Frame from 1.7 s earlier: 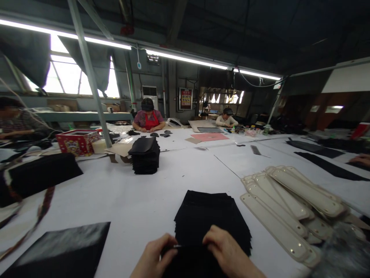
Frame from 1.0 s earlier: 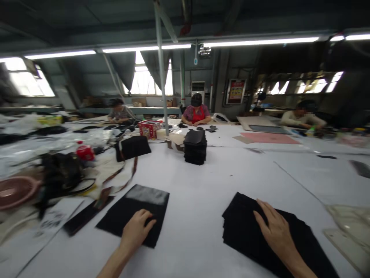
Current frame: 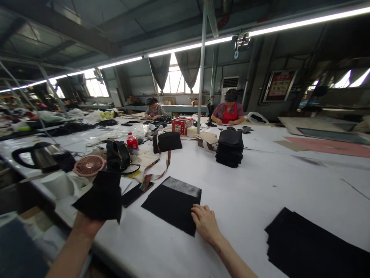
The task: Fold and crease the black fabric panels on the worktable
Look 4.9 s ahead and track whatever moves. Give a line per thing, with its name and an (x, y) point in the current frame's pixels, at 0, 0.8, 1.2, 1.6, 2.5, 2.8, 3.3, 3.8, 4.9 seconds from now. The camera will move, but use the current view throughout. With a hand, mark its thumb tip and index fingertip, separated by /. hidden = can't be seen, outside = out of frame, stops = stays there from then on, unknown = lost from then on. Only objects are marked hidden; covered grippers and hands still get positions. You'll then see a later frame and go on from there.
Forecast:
black fabric panel: (103, 198) outside outside outside (220, 276) (220, 276) outside outside outside
left hand: (98, 191)/(111, 185) (225, 270)/(230, 266) (220, 259)/(225, 259) (220, 255)/(227, 244) (219, 251)/(224, 237) (218, 250)/(223, 235) (220, 250)/(226, 241) (216, 249)/(217, 233) (215, 251)/(217, 247)
right hand: (193, 213)/(189, 212) (235, 254)/(232, 251) (234, 252)/(230, 243) (231, 253)/(224, 240) (231, 258)/(222, 243) (230, 257)/(222, 242) (232, 258)/(222, 242) (232, 257)/(223, 243) (223, 239)/(220, 242)

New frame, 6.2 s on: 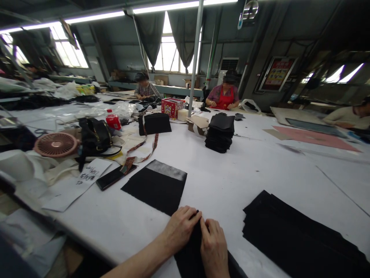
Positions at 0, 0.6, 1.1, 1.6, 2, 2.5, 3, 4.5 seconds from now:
black fabric panel: (193, 253) (192, 252) (193, 252) (193, 251) (192, 251) (192, 250) (192, 251) (206, 275)
left hand: (196, 223)/(204, 215) (194, 221)/(202, 214) (194, 220)/(202, 205) (194, 219)/(198, 216) (194, 219)/(197, 219) (195, 220)/(201, 215) (194, 219)/(200, 216) (201, 238)/(213, 227)
right hand: (206, 231)/(200, 217) (205, 231)/(200, 218) (205, 230)/(200, 221) (205, 226)/(203, 214) (206, 227)/(201, 215) (205, 229)/(199, 216) (206, 229)/(199, 216) (223, 255)/(214, 238)

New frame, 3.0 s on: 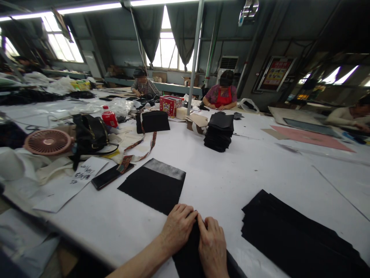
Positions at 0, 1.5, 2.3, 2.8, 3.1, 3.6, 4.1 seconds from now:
black fabric panel: (191, 252) outside outside outside outside stops
left hand: (193, 219)/(199, 216) (200, 239)/(212, 227) (209, 257)/(224, 246) (217, 271)/(235, 264) (223, 276)/(236, 267) outside outside
right hand: (205, 229)/(198, 216) (222, 255)/(213, 238) outside/(228, 263) outside outside outside outside

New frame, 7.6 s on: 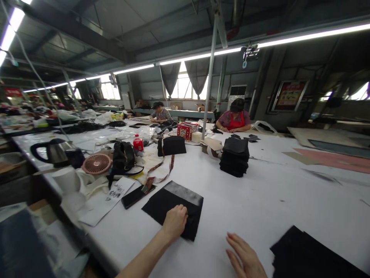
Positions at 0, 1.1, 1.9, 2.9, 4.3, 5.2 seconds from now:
black fabric panel: (173, 208) (113, 205) outside outside outside outside
left hand: (186, 216)/(188, 217) (130, 195)/(133, 195) outside (210, 262)/(218, 249) (207, 258)/(219, 245) (210, 256)/(220, 246)
right hand: (229, 251)/(225, 238) (195, 216)/(192, 222) (226, 262)/(222, 259) (225, 272)/(215, 251) (225, 272)/(217, 254) (231, 275)/(222, 256)

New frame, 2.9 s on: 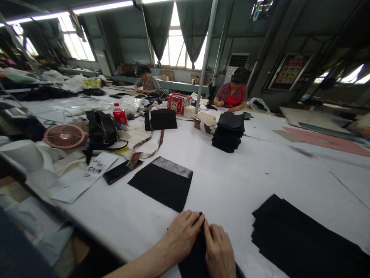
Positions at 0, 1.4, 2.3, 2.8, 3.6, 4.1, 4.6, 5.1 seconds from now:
black fabric panel: (198, 256) (197, 260) (203, 266) (207, 271) outside outside outside outside
left hand: (198, 230)/(206, 218) (196, 227)/(208, 216) (198, 225)/(209, 216) (199, 234)/(212, 220) (213, 255)/(220, 235) (217, 264)/(227, 249) (219, 273)/(234, 261) outside
right hand: (212, 237)/(204, 220) (212, 237)/(205, 223) (218, 239)/(210, 224) (228, 258)/(218, 239) outside/(230, 258) outside/(235, 267) outside outside

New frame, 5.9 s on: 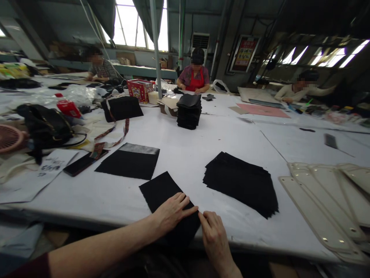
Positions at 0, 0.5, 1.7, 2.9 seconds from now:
black fabric panel: (171, 208) (171, 210) (171, 208) (218, 200)
right hand: (205, 223)/(198, 213) (208, 220)/(205, 210) (214, 225)/(204, 210) (239, 196)/(234, 198)

